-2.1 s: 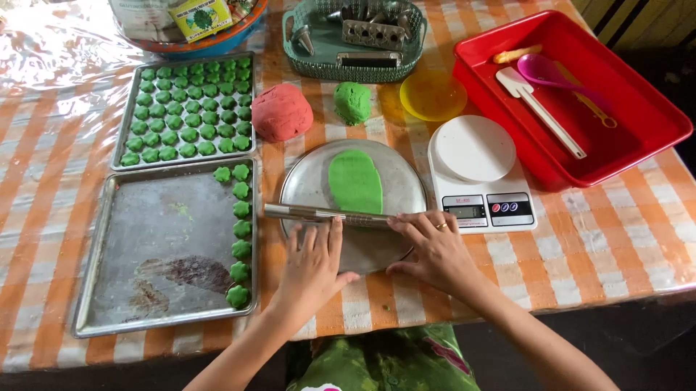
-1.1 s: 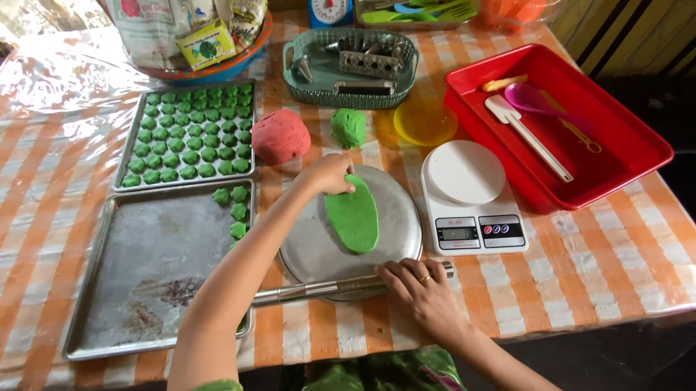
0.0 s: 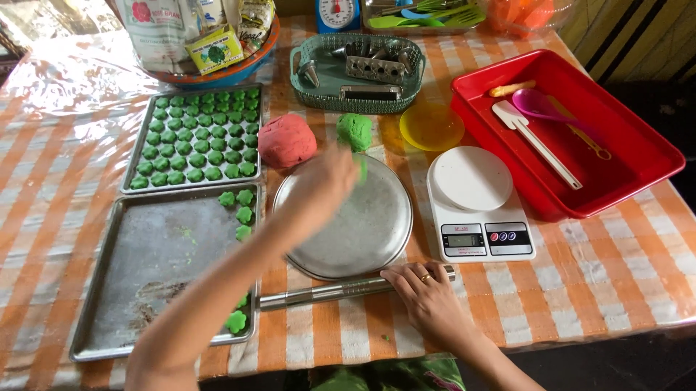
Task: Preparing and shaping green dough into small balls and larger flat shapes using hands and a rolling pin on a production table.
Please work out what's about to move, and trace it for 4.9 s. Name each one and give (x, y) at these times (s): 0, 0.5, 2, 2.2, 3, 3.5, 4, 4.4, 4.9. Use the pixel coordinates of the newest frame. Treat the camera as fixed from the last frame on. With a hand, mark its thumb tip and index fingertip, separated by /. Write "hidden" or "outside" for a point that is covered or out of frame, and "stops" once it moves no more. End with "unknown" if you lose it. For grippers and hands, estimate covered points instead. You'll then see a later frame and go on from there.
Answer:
steel rolling pin: (357, 288) (378, 271) (347, 196) (346, 206) (351, 230) (352, 243) (351, 255) (349, 229) (348, 200)
flat oval sheet of green dough: (355, 174) (347, 227) stops
left hand: (355, 169)/(349, 182) (320, 252)/(303, 197) (323, 254)/(317, 190) (324, 258)/(313, 201) (321, 295)/(319, 226) (318, 302)/(319, 245) (337, 319)/(323, 249) (350, 238)/(324, 199) (332, 166)/(310, 188)
right hand: (410, 292)/(385, 273) (434, 276)/(416, 260) (371, 231)/(376, 184) (369, 271)/(376, 196) (383, 303)/(389, 219) (390, 301)/(391, 237) (377, 298)/(387, 241) (359, 221)/(369, 192) (368, 165)/(389, 178)

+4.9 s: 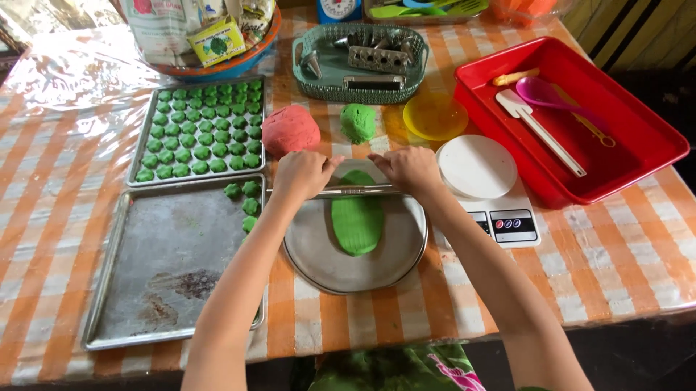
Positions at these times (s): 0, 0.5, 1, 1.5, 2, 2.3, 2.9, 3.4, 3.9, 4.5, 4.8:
steel rolling pin: (353, 191) (355, 185) (356, 201) (361, 227) (361, 251) (359, 240) (354, 192) (355, 190) (360, 223) (359, 251) (365, 269)
left hand: (338, 157)/(316, 180) (335, 147)/(317, 167) (338, 187)/(335, 175) (356, 299)/(334, 218) (350, 299)/(338, 256) (363, 303)/(339, 230) (349, 172)/(343, 141) (340, 179)/(331, 160) (349, 266)/(337, 220) (361, 170)/(366, 152) (360, 177)/(363, 166)
right hand: (374, 156)/(394, 169) (384, 138)/(397, 151) (385, 182)/(385, 163) (393, 238)/(392, 207) (391, 286)/(398, 245) (375, 264)/(388, 216) (359, 153)/(368, 126) (366, 167)/(375, 142) (397, 234)/(385, 201) (420, 260)/(386, 236) (419, 262)/(385, 240)

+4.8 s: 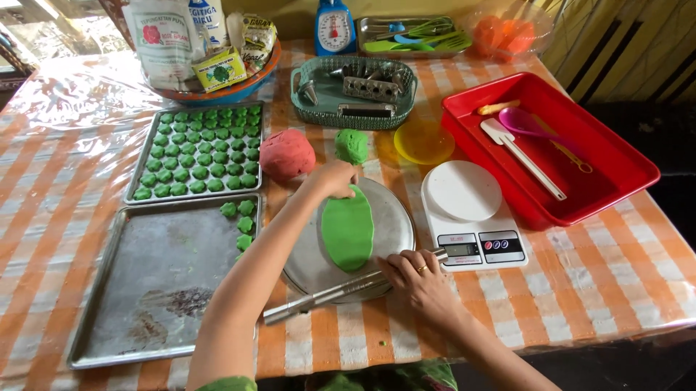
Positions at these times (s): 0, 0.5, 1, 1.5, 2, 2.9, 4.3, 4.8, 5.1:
steel rolling pin: (357, 286) (359, 293) (361, 291) (450, 245) (538, 163) (534, 161) (525, 160) stops
flat oval sheet of green dough: (347, 228) (344, 206) (348, 197) (343, 206) (343, 203) (334, 209) (300, 197) stops
metal cookie cutter with black handle: (367, 111) (367, 111) (367, 111) (367, 111) (367, 111) (367, 111) (341, 222) (339, 221) (380, 234)
left hand: (353, 197)/(356, 186) (347, 174)/(350, 169) (351, 248)/(343, 244) (350, 181)/(348, 164) (350, 176)/(351, 173) (359, 193)/(343, 175) (337, 291)/(317, 259) (336, 290)/(319, 250) (380, 232)/(375, 228)
right hand: (410, 279)/(377, 257) (403, 280)/(382, 269) (405, 281)/(382, 266) (511, 257)/(511, 231) (556, 186)/(556, 159) (531, 178)/(551, 158) (337, 210)/(338, 212) (342, 195)/(358, 198) (314, 161)/(319, 163)

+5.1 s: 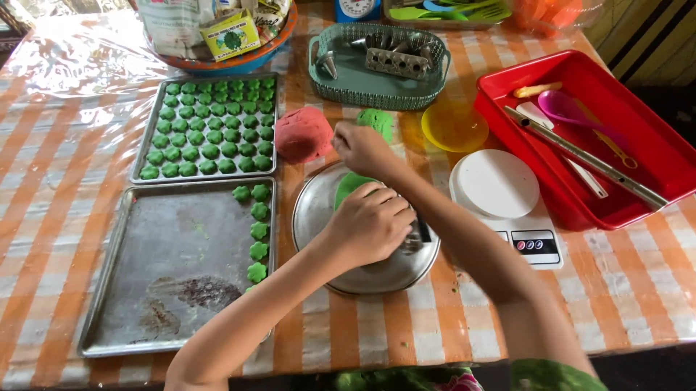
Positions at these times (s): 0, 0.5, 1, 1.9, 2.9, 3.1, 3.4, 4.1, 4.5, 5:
metal cookie cutter with black handle: (411, 230) (436, 201) (364, 212) (364, 208) (362, 213) (364, 215) stops
left hand: (409, 226)/(402, 221) (365, 281)/(360, 242) (409, 251)/(357, 181) (313, 205)/(308, 180) (317, 200)/(323, 176) (376, 199)/(386, 198) (383, 212)/(378, 216) (369, 202)/(411, 188) (369, 201)/(393, 200) (370, 197)/(389, 200)
right hand: (335, 142)/(339, 144) (425, 173)/(429, 163) (350, 200)/(346, 154) (358, 182)/(366, 194) (354, 189)/(366, 203) (367, 129)/(378, 143) (322, 156)/(334, 158) (413, 180)/(414, 178) (378, 261)/(373, 199) (373, 220)/(378, 200)

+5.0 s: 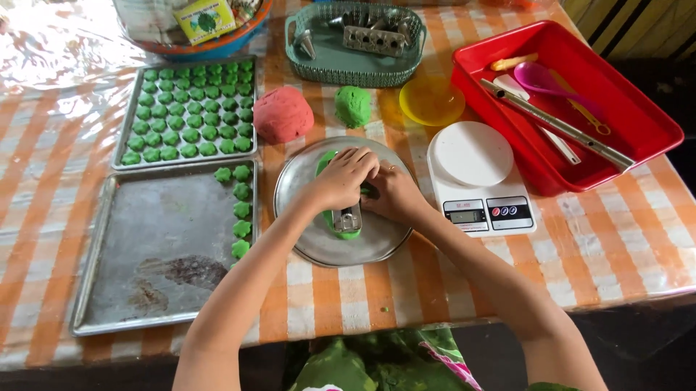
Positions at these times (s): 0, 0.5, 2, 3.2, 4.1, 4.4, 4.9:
flat oval sheet of green dough: (335, 209) (335, 209) (335, 209) (335, 209) (325, 190) (322, 190) (314, 184)
left hand: (351, 177)/(369, 178) (350, 176)/(368, 183) (346, 186)/(366, 193) (308, 175)/(318, 168) (310, 166)/(340, 153) (318, 165)/(344, 146) (315, 195)/(323, 163)
right hand: (357, 201)/(362, 182) (366, 188)/(355, 171) (293, 55)/(270, 59) (353, 201)/(323, 191) (343, 205)/(329, 192) stops

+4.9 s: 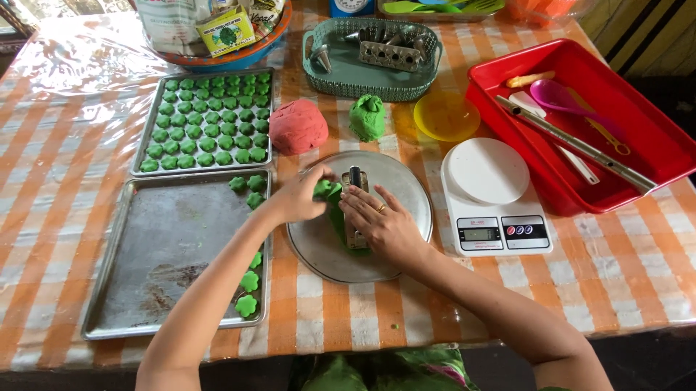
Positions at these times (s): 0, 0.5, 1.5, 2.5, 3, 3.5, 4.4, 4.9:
flat oval sheet of green dough: (331, 199) (332, 277) (386, 112) hidden hidden hidden hidden hidden
left hand: (328, 207)/(337, 175) (315, 298)/(339, 296) (382, 117)/(388, 96) (390, 183)/(394, 161) (388, 183)/(393, 163) (385, 182)/(392, 165) (385, 184)/(392, 171) (383, 184)/(392, 172)
right hand: (358, 219)/(342, 206) (357, 219)/(343, 206) (356, 220)/(344, 208) (368, 221)/(372, 202) (378, 203)/(379, 186) (368, 207)/(378, 181) (371, 207)/(373, 189) (371, 207)/(374, 190)

